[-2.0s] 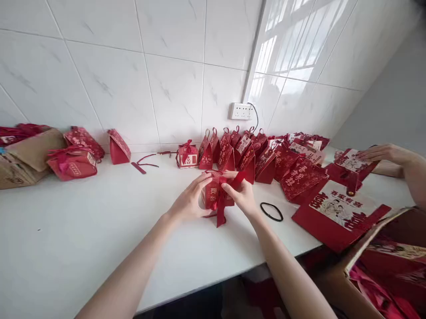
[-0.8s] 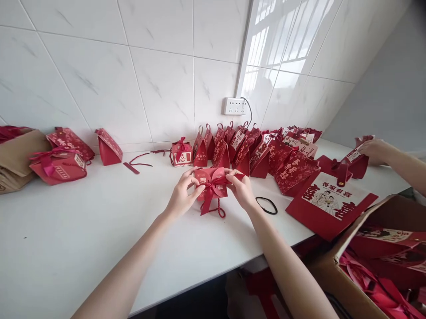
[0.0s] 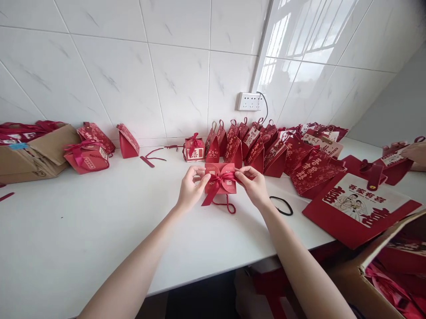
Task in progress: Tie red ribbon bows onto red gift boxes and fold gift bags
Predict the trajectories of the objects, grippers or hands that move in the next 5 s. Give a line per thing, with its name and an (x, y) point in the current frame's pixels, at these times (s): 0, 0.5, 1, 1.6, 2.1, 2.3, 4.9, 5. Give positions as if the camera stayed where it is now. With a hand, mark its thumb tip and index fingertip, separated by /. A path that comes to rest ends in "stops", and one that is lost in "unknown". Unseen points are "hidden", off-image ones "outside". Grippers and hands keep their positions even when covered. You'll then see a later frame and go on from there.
red gift box with ribbon bow: (220, 180) (222, 181) (218, 180) (224, 179) (218, 182) (219, 179) (206, 179) (206, 179)
left hand: (209, 174)/(205, 171) (210, 175)/(206, 173) (211, 176)/(205, 176) (211, 177)/(202, 188) (205, 177)/(201, 186) (207, 177)/(201, 185) (209, 176)/(192, 168) unknown
right hand: (236, 172)/(239, 174) (238, 171)/(240, 173) (238, 171)/(240, 173) (236, 172)/(236, 176) (232, 176)/(234, 177) (234, 174)/(234, 178) (213, 199)/(221, 204) (212, 201)/(221, 205)

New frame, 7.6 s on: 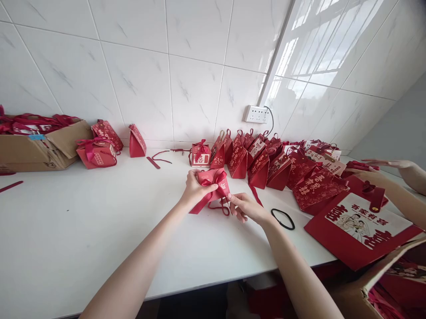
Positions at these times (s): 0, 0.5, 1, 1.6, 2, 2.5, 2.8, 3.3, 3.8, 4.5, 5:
red gift box with ribbon bow: (213, 186) (213, 186) (221, 190) (220, 188) (222, 186) (222, 185) (222, 185) (221, 184) (220, 182) (218, 186) (218, 188)
right hand: (224, 194)/(230, 209) (223, 204)/(234, 214) (235, 183)/(235, 188) (234, 183)/(236, 188) (236, 181)/(238, 187) (236, 182)/(238, 189) (237, 182)/(239, 190) (237, 181)/(239, 189) (236, 182)/(239, 191) (235, 181)/(237, 190) (246, 175)/(236, 187)

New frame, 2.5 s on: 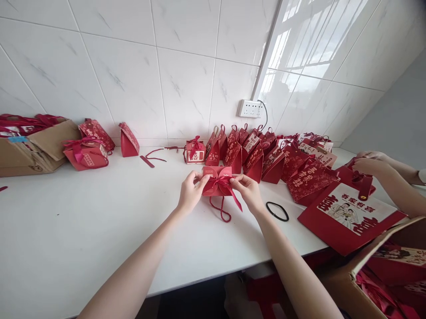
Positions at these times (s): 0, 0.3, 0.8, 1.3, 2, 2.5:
left hand: (208, 175)/(202, 182) (205, 175)/(201, 182) (202, 173)/(199, 181) (202, 171)/(200, 178) (203, 169)/(201, 177) (215, 178)/(202, 168)
right hand: (231, 178)/(233, 184) (232, 178)/(234, 186) (232, 177)/(234, 185) (231, 178)/(235, 187) (230, 177)/(232, 186) (240, 171)/(231, 183)

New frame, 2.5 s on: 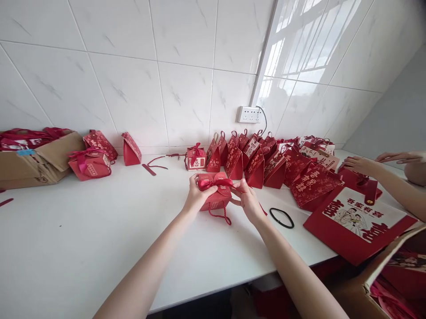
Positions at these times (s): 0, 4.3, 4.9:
red gift box with ribbon bow: (214, 191) outside hidden
left hand: (216, 185)/(203, 175) outside unknown
right hand: (241, 178)/(232, 189) outside unknown

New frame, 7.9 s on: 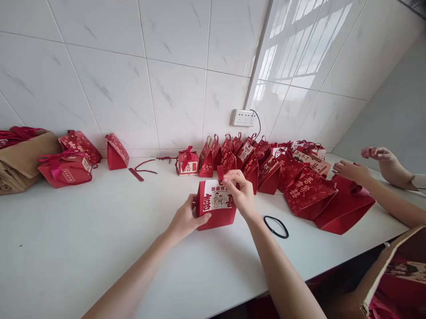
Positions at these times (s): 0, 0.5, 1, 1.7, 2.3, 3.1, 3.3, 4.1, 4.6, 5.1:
red gift bag with white wedding-couple panel: (216, 205) (217, 207) (218, 206) (218, 206) (204, 187) (216, 199) (217, 201) (210, 192) (211, 193) (219, 184)
left hand: (211, 214)/(203, 201) (212, 214)/(204, 202) (207, 205)/(205, 192) (210, 206)/(207, 197) (210, 207)/(201, 196) (201, 201)/(203, 190) (204, 204)/(203, 191) (204, 202)/(188, 178) (205, 204)/(194, 187) (208, 213)/(203, 196)
right hand: (223, 179)/(221, 182) (224, 178)/(223, 182) (222, 182)/(227, 173) (223, 183)/(226, 177) (207, 194)/(219, 178) (225, 180)/(224, 179) (226, 182)/(225, 179) (214, 186)/(210, 193) (218, 183)/(216, 192) (236, 175)/(224, 177)

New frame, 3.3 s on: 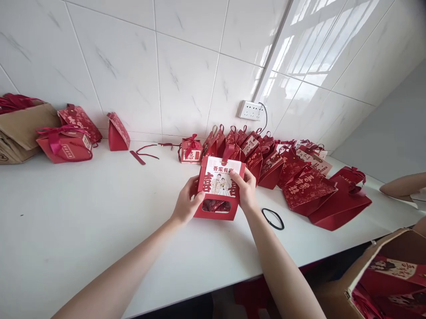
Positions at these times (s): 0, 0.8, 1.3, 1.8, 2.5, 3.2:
red gift bag with white wedding-couple panel: (219, 188) (212, 179) (213, 180) (223, 171) (217, 175) (204, 179)
left hand: (207, 188)/(206, 177) (208, 186)/(193, 162) (208, 189)/(199, 172) (212, 197)/(206, 182) (205, 186)/(197, 178) (202, 183)/(195, 174)
right hand: (231, 169)/(230, 167) (217, 173)/(213, 180) (222, 171)/(219, 179) (240, 164)/(227, 165) (231, 170)/(229, 164) (218, 183)/(223, 171)

